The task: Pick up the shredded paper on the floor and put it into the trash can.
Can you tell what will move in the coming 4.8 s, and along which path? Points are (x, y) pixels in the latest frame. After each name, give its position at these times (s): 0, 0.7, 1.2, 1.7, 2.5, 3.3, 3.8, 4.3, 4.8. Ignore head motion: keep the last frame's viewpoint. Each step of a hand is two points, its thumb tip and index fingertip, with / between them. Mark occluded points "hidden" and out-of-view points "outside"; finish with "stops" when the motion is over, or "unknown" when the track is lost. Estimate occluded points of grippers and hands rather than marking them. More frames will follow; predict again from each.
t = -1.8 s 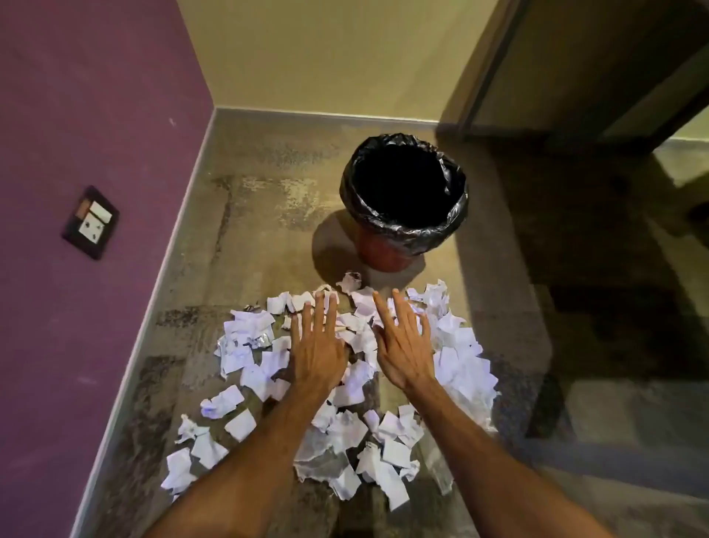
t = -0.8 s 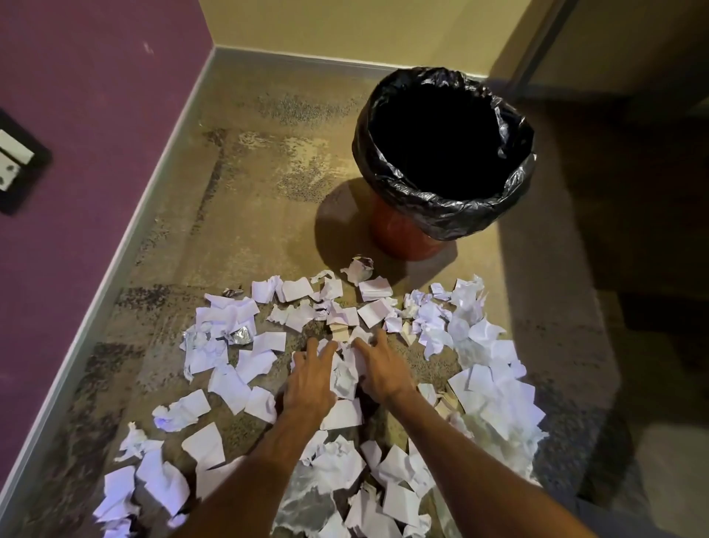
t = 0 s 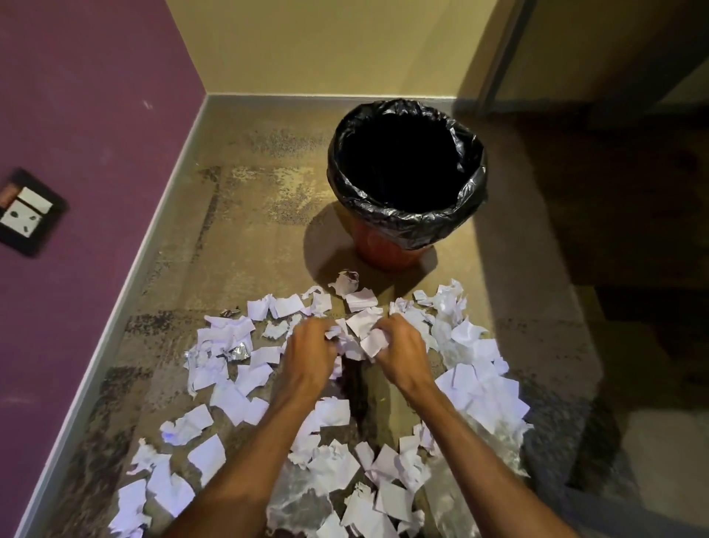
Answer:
bunch of white paper scraps: (357, 336) (405, 175) (397, 211) (397, 211) (397, 211) (397, 211) hidden hidden hidden
bunch of paper scraps and tissue: (439, 313) (439, 313) (439, 313) (439, 313) (405, 327) (406, 300) (410, 241) (413, 152) (404, 207)
left hand: (334, 338)/(338, 330) (388, 162)/(389, 158) (383, 159)/(392, 150) (379, 301)/(382, 294) (376, 334)/(384, 308) (369, 256)/(387, 247) (387, 197)/(395, 188) (384, 144)/(386, 142) (389, 163)/(387, 142)
right hand: (368, 346)/(372, 328) (414, 177)/(422, 166) (447, 175)/(442, 169) (436, 294)/(433, 293) (418, 331)/(414, 316) (429, 289)/(424, 275) (426, 232)/(421, 235) (436, 124)/(437, 124) (421, 143)/(427, 150)

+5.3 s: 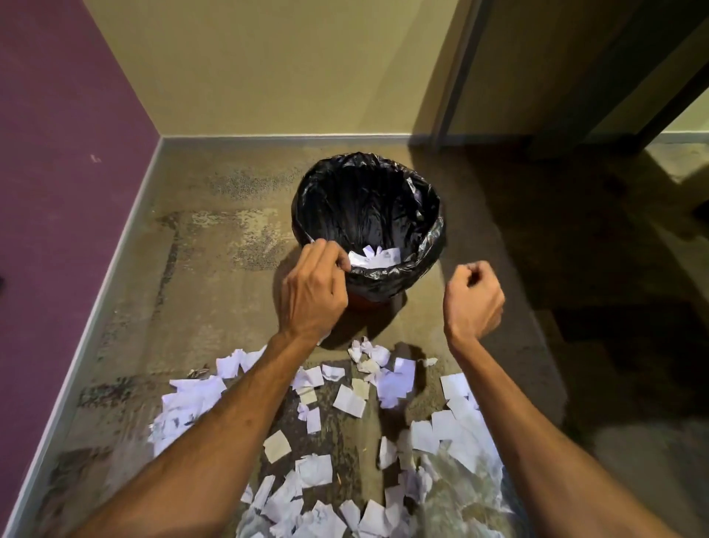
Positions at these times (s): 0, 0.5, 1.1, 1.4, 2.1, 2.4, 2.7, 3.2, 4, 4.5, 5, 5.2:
bunch of white paper scraps: (371, 379) (367, 378) (352, 401) (356, 404) (365, 394) (368, 331) (382, 228) (373, 242) (372, 256) stops
bunch of paper scraps and tissue: (454, 438) (454, 438) (454, 438) (454, 438) (454, 438) (454, 438) (454, 438) (454, 438) (454, 438) (457, 440) (440, 441) (438, 439)
left hand: (328, 265)/(341, 266) (338, 349)/(326, 332) (353, 419)/(346, 372) (344, 421)/(347, 369) (340, 385)/(341, 367) (341, 315)/(345, 303) (350, 211)/(350, 200) (359, 219)/(358, 203) (392, 372)/(387, 359) (435, 476)/(445, 413) (394, 442)/(414, 423) (388, 427)/(401, 415)
right hand: (468, 273)/(464, 283) (404, 383)/(421, 345) (363, 409)/(362, 374) (365, 434)/(368, 358) (379, 391)/(378, 384) (376, 334)/(378, 326) (389, 226)/(396, 222) (373, 207)/(390, 189) (465, 363)/(458, 355) (442, 467)/(473, 412) (450, 458)/(448, 433) (458, 452)/(461, 429)

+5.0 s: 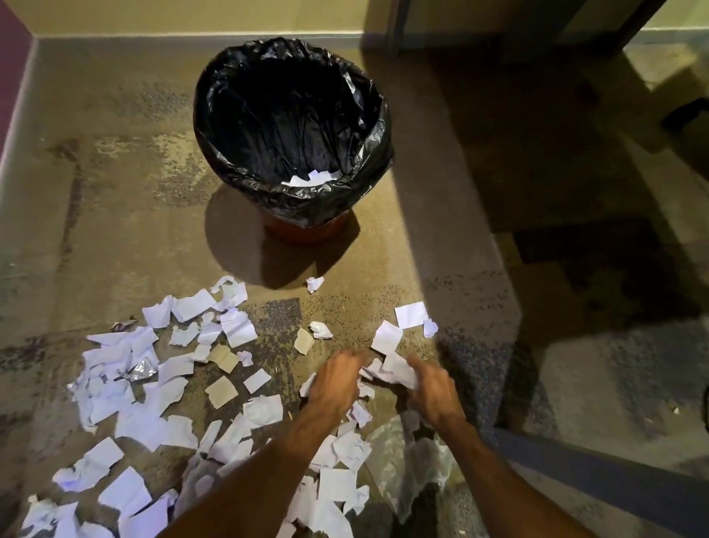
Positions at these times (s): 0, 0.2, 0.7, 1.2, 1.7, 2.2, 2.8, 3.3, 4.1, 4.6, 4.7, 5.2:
bunch of paper scraps and tissue: (388, 372) (386, 369) (371, 309) (322, 85) (307, 125) (300, 175) stops
bunch of white paper scraps: (399, 329) (399, 329) (399, 329) (399, 329) (399, 329) (399, 329) (388, 335) (344, 383) (327, 412) (331, 376) (329, 359) (279, 197)
left hand: (347, 376)/(367, 356) (339, 363)/(353, 349) (313, 306)/(319, 287) (260, 108)/(274, 89) (261, 120)/(263, 104) (273, 159)/(294, 153) (340, 323)/(323, 271) (341, 394)/(327, 344) (305, 413)/(319, 390) (289, 371)/(305, 349) (286, 354)/(302, 331) (235, 209)/(261, 177)
right hand: (403, 386)/(401, 362) (411, 380)/(415, 358) (386, 305)/(384, 298) (337, 94)/(343, 93) (306, 114)/(353, 91) (404, 161)/(389, 150) (378, 328)/(410, 305) (340, 387)/(355, 361) (346, 450)/(337, 413) (358, 377)/(349, 366) (355, 358)/(348, 348) (308, 211)/(314, 198)

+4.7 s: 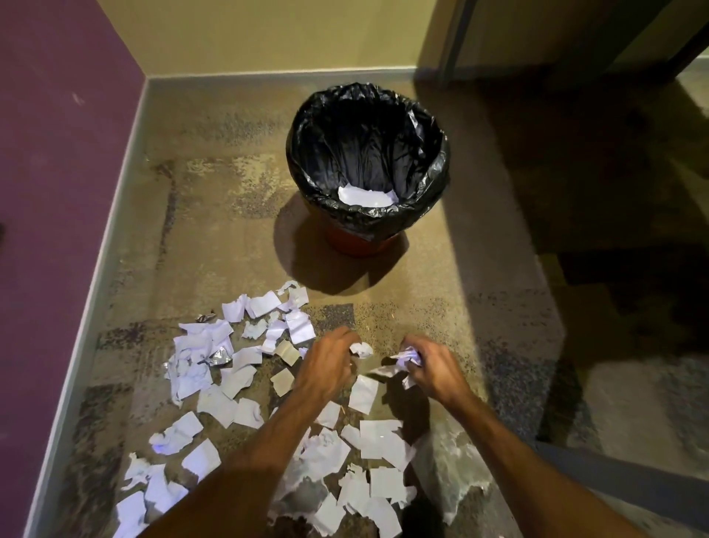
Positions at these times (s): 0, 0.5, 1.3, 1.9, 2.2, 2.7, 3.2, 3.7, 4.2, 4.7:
bunch of white paper scraps: (385, 358) (373, 219) hidden hidden hidden hidden hidden hidden hidden hidden
bunch of paper scraps and translucent wrapper: (397, 464) (397, 464) (397, 464) (397, 464) (409, 484) (392, 480) (383, 460) (409, 407) (396, 265) (369, 112)
left hand: (347, 351)/(361, 332) (328, 226)/(350, 202) (338, 187)/(340, 160) (379, 354)/(383, 314) (389, 482)/(383, 405) (357, 493)/(372, 418) (347, 462)/(366, 437) (349, 400)/(354, 391) (348, 282)/(354, 273) (340, 163)/(360, 135)
right hand: (407, 360)/(400, 351) (384, 229)/(390, 219) (391, 165)/(391, 153) (424, 363)/(414, 350) (413, 508)/(450, 435) outside/(401, 438) (392, 475)/(383, 448) (412, 413)/(418, 401) (396, 297)/(394, 275) (355, 131)/(364, 120)

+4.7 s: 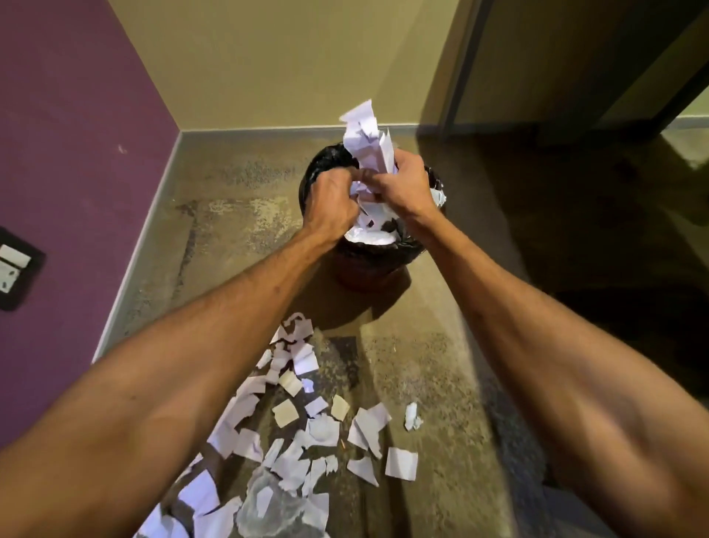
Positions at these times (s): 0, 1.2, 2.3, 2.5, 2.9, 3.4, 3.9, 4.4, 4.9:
bunch of paper scraps and translucent wrapper: (371, 161) (365, 233) (365, 233) (365, 233) (365, 233) (365, 233) (365, 233) (365, 233) hidden
bunch of white paper scraps: (360, 435) (360, 435) (349, 468) (353, 470) (346, 469) (344, 458) (351, 357) (373, 183) (361, 231)
left hand: (345, 204)/(363, 180) (370, 260)/(377, 253) (333, 501)/(341, 426) (330, 510)/(342, 430) (324, 494)/(339, 439) (313, 465)/(325, 436) (309, 367)/(325, 347) (350, 189)/(350, 185) (360, 210)/(354, 183)
right hand: (359, 177)/(366, 167) (419, 250)/(416, 256) (357, 472)/(360, 444) (364, 479)/(393, 435) (350, 509)/(367, 439) (357, 466)/(357, 463) (365, 361)/(367, 359) (378, 188)/(390, 190) (378, 202)/(394, 185)

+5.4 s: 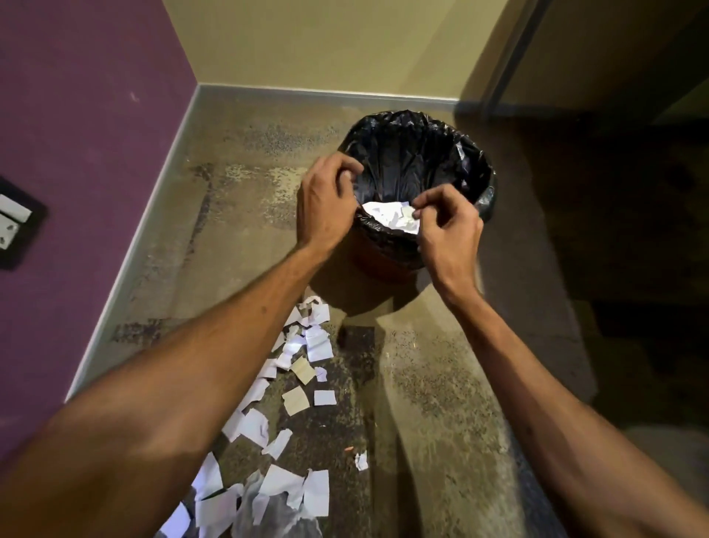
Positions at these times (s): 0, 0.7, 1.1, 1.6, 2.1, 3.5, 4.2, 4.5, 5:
bunch of white paper scraps: (301, 333) (291, 328) (287, 343) (291, 348) (298, 350) (409, 194) (401, 216) stops
bunch of white paper scraps: (208, 359) (208, 359) (208, 359) (208, 359) (208, 359) (208, 359) (208, 359) (219, 374) (249, 377)
left hand: (343, 177)/(356, 171) (288, 349)/(271, 306) (261, 353)/(274, 322) (260, 353)/(262, 323) (273, 352)/(276, 330) (398, 178)/(404, 155) (284, 256)/(304, 239) (237, 336)/(229, 312) (251, 394)/(237, 341)
right hand: (432, 211)/(417, 207) (316, 363)/(312, 298) (320, 360)/(304, 327) (320, 356)/(316, 339) (316, 364)/(315, 350) (426, 194)/(430, 160) (356, 260)/(349, 259) (300, 336)/(304, 300) (251, 375)/(268, 337)

